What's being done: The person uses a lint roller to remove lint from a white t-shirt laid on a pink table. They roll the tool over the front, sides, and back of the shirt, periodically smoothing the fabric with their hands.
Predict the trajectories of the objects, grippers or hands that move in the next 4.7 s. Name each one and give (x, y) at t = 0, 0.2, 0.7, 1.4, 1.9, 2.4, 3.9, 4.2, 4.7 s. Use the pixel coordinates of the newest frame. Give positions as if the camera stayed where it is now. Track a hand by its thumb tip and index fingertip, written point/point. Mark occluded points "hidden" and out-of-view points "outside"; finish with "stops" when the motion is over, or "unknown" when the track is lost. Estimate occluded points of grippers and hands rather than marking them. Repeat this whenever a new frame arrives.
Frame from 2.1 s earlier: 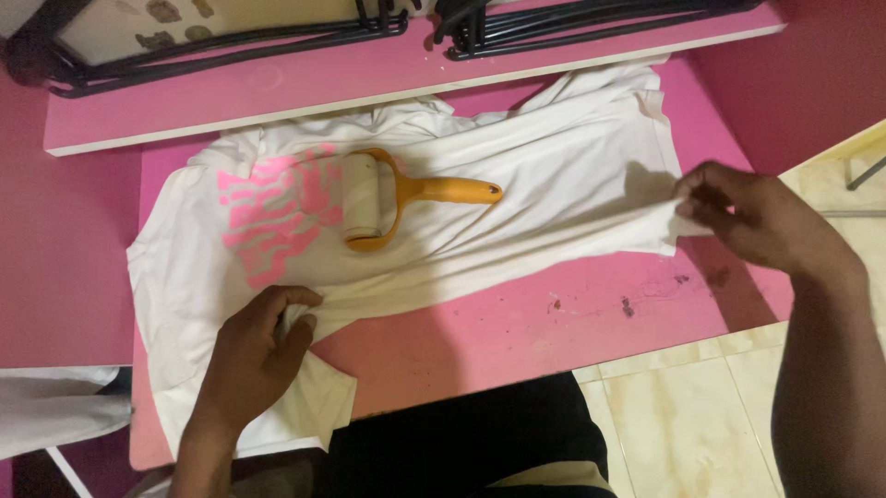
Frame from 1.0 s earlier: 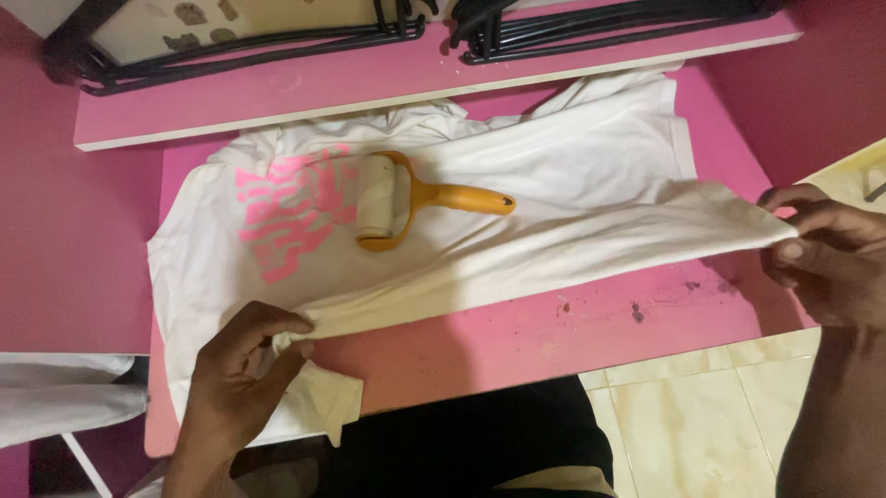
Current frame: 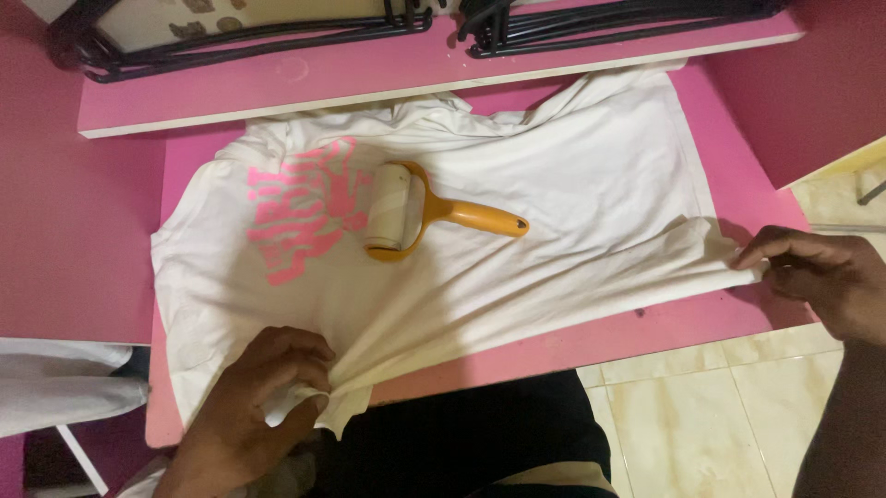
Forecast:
white t-shirt with pink print: (432, 256) (444, 260) (445, 265) (451, 269) (447, 265) (456, 265) (457, 260) (455, 260) (452, 254)
lint roller with orange handle: (429, 209) (429, 209) (429, 209) (429, 209) (429, 209) (429, 209) (429, 209) (429, 209) (583, 266)
left hand: (320, 408)/(321, 393) (334, 428)/(335, 417) (351, 430)/(353, 398) (391, 377)/(374, 324) (340, 281)/(327, 232) (311, 221)/(271, 181) (389, 375)/(380, 302) (404, 363)/(387, 303) (404, 367)/(390, 315)
right hand: (767, 272)/(741, 266) (742, 310)/(737, 308) (668, 353)/(679, 336) (699, 333)/(701, 294) (688, 224)/(690, 184) (615, 165)/(644, 123) (587, 386)/(570, 254) (537, 270)/(530, 211) (658, 274)/(618, 245)

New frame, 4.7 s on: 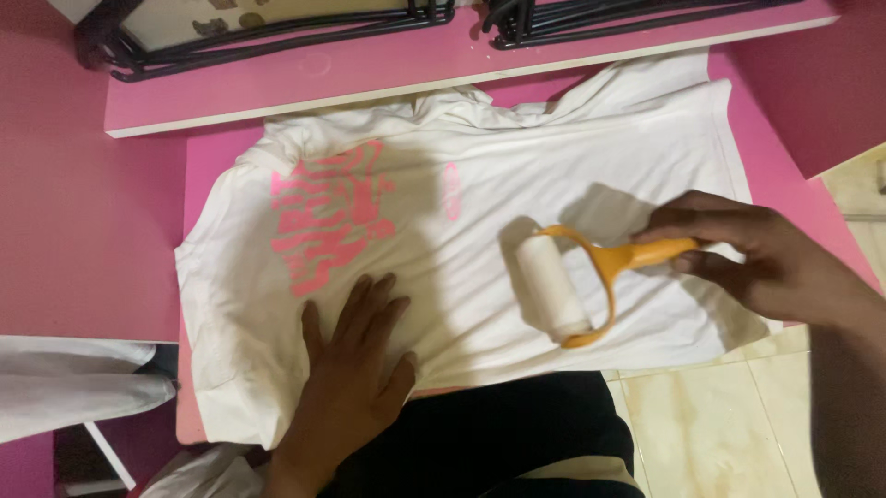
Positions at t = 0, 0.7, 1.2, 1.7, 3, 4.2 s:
white t-shirt with pink print: (464, 249) (473, 245) (469, 246) (461, 244) (457, 250) (449, 265)
lint roller with orange handle: (604, 264) (743, 253) (785, 283) (820, 270) (703, 206) (585, 207)
left hand: (415, 362)/(401, 309) (422, 357)/(417, 347) (434, 334)/(433, 310) (544, 395)/(556, 358) (523, 405)/(563, 369) (360, 293)/(341, 233)
right hand: (674, 272)/(634, 242) (777, 262)/(772, 225) (824, 287)/(818, 253) (881, 277)/(861, 257) (761, 213)/(749, 191) (648, 221)/(625, 194)

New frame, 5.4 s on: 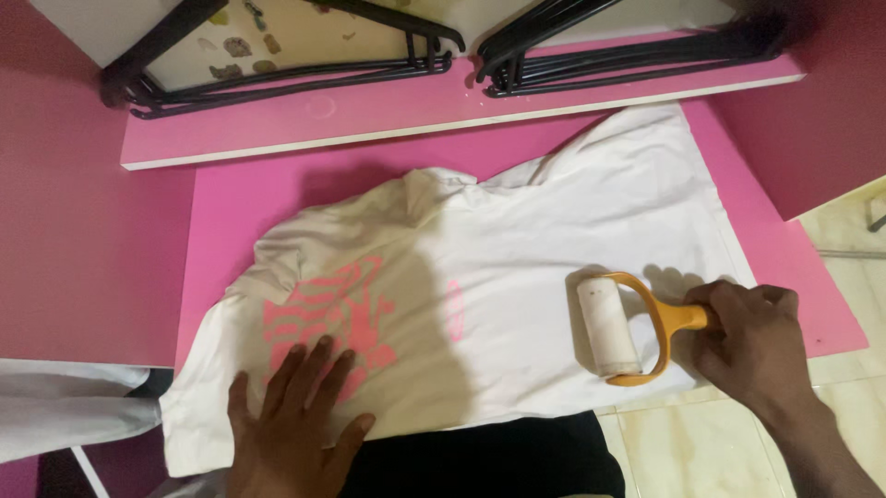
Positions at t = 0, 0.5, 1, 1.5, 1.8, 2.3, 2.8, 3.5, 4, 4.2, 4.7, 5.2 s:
white t-shirt with pink print: (464, 304) (471, 308) (484, 333) (488, 282) (492, 273) (518, 268) (511, 266) (497, 260) (490, 264) (487, 263) (479, 275) (479, 267)
lint roller with orange handle: (660, 320) (624, 289) (608, 336) (549, 331) (549, 331) (549, 331) (549, 331) (549, 331) (549, 331) (549, 331) (633, 304) (694, 290)
left hand: (363, 410)/(341, 342) (382, 367)/(362, 303) (364, 369)/(348, 326) (340, 227)/(341, 215) (334, 199)/(336, 182) (362, 202)/(357, 205) (386, 214)/(378, 193) (312, 156)/(295, 135) (375, 234)/(358, 182) (369, 229)/(344, 182) (443, 268)/(436, 212) (559, 301)/(566, 240)
right hand: (694, 319)/(692, 293) (657, 302)/(657, 271) (654, 343)/(636, 309) (650, 217)/(657, 170) (667, 170)/(668, 159) (650, 176)/(675, 122) (641, 170)/(653, 127) (649, 175)/(665, 138) (644, 181)/(670, 143) (650, 192)/(674, 138) (685, 310)/(661, 282) (765, 304)/(736, 274)

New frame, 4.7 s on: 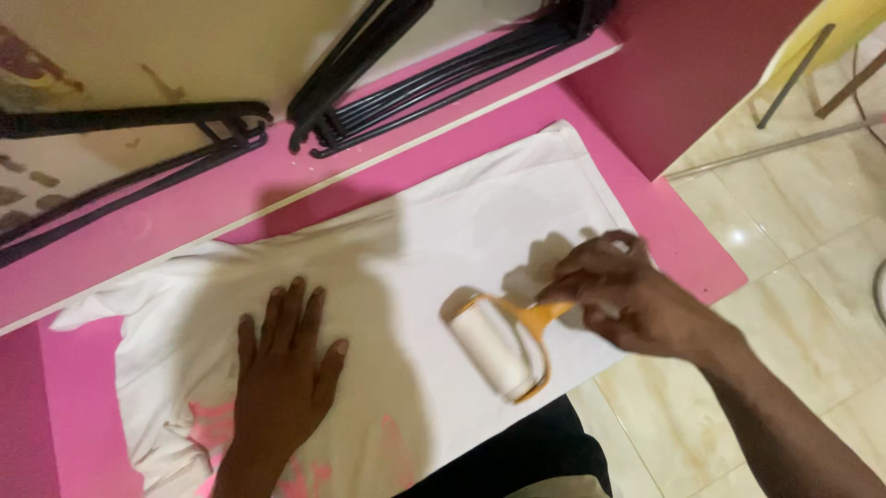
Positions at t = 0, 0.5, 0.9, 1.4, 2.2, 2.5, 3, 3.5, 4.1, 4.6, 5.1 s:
white t-shirt with pink print: (381, 339) (370, 339) (374, 328) (375, 329) (375, 328) (373, 327) (374, 323) (365, 323) (363, 318) (364, 321) (379, 315)
lint roller with orange handle: (532, 321) (584, 288) (643, 266) (666, 264) (608, 269) (671, 241) (657, 214) (628, 209) (591, 189) (591, 187) (574, 149)
left hand: (341, 345)/(315, 292) (461, 343)/(450, 281) (472, 341)/(460, 279) (475, 341)/(465, 277) (472, 338)/(461, 274) (472, 339)/(462, 276) (473, 342)/(463, 277) (460, 322)/(445, 265) (443, 313)/(419, 258) (440, 310)/(415, 256) (396, 287)/(370, 243)
right hand: (576, 316)/(544, 300) (645, 286)/(609, 269) (704, 268)/(663, 246) (725, 264)/(685, 239) (670, 274)/(631, 247) (727, 242)/(691, 213) (711, 227)/(680, 189) (677, 253)/(672, 216) (631, 252)/(627, 197) (630, 250)/(631, 202) (644, 193)/(620, 148)

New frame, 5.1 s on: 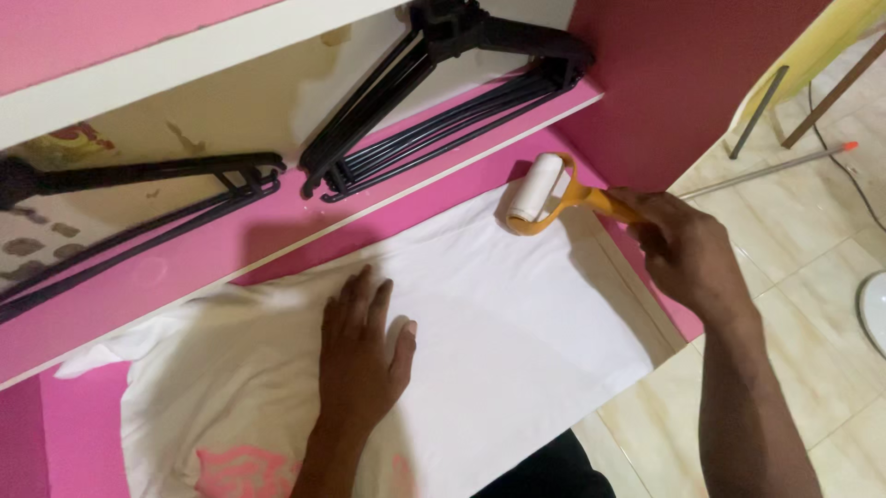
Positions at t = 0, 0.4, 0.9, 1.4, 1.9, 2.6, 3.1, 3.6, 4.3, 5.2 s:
white t-shirt with pink print: (395, 353) (399, 361) (392, 360) (377, 374) (382, 383) (390, 386) (393, 387) (391, 389) (376, 399) (357, 406)
lint roller with orange handle: (572, 194) (503, 220) (547, 193) (493, 211) (386, 265) (351, 274) (364, 275) (437, 256) (413, 330) (431, 387)
left hand: (410, 325)/(385, 283) (370, 306)/(336, 273) (369, 306)/(333, 271) (337, 320)/(305, 278) (305, 341)/(276, 293) (288, 340)/(263, 302) (290, 340)/(259, 298) (294, 342)/(259, 299) (286, 343)/(251, 303) (82, 452)/(63, 451)
right hand: (638, 232)/(613, 192) (568, 229)/(537, 200) (603, 179)/(575, 160) (542, 202)/(520, 179) (452, 249)/(419, 232) (420, 263)/(382, 246) (433, 262)/(398, 249) (488, 241)/(463, 229) (476, 314)/(441, 303) (482, 369)/(445, 358)

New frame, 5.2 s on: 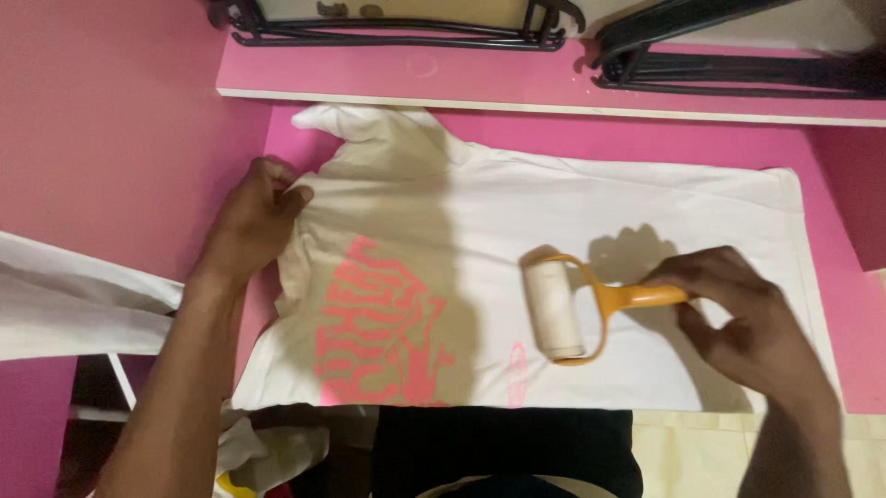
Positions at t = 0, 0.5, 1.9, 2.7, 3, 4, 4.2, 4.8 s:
white t-shirt with pink print: (505, 284) (499, 284) (455, 315) (463, 306) (464, 308) (465, 314) (478, 313) (477, 318)
lint roller with orange handle: (604, 300) (490, 330) (364, 333) (279, 273) (334, 260) (366, 250) (307, 242) (476, 230)
left hand: (308, 186)/(296, 178) (345, 243)/(344, 212) (218, 405)/(193, 377) (232, 425)/(247, 399) (231, 438)/(243, 412) (304, 390)/(296, 374) (314, 363)/(303, 370) (343, 339)/(300, 283)
right hand: (664, 313)/(645, 281) (576, 354)/(544, 319) (441, 336)/(403, 311) (355, 301)/(328, 261) (403, 285)/(364, 241) (427, 278)/(407, 235) (366, 279)/(342, 232) (531, 247)/(511, 216)

